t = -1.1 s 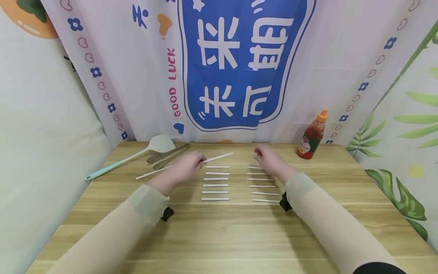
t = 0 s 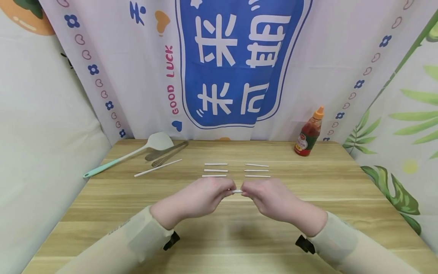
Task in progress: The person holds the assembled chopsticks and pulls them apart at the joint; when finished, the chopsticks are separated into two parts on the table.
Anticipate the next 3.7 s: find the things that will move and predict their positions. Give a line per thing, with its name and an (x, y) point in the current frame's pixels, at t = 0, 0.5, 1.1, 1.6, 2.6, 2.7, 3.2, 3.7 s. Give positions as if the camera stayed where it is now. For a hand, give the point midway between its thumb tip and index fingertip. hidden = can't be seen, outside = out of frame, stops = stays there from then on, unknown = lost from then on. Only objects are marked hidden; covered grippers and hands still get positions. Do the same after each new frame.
white chopstick handle half: (233, 191) (188, 173) (220, 202) (216, 202) stops
white chopstick tip half: (240, 191) (284, 173) (263, 202) (263, 203) (263, 203) (263, 203) (263, 203) (269, 202)
white chopstick handle half: (146, 171) (146, 171) (146, 171) (146, 171) (147, 174) (154, 177) (184, 174) (221, 186)
white chopstick tip half: (170, 163) (170, 163) (170, 163) (170, 163) (172, 167) (175, 171) (196, 164) (238, 181)
left hand: (227, 194) (188, 176) (210, 200) (205, 200) (157, 172) (157, 174) (180, 174) (215, 186)
right hand: (239, 195) (274, 176) (259, 200) (259, 202) (259, 202) (259, 201) (259, 202) (248, 187)

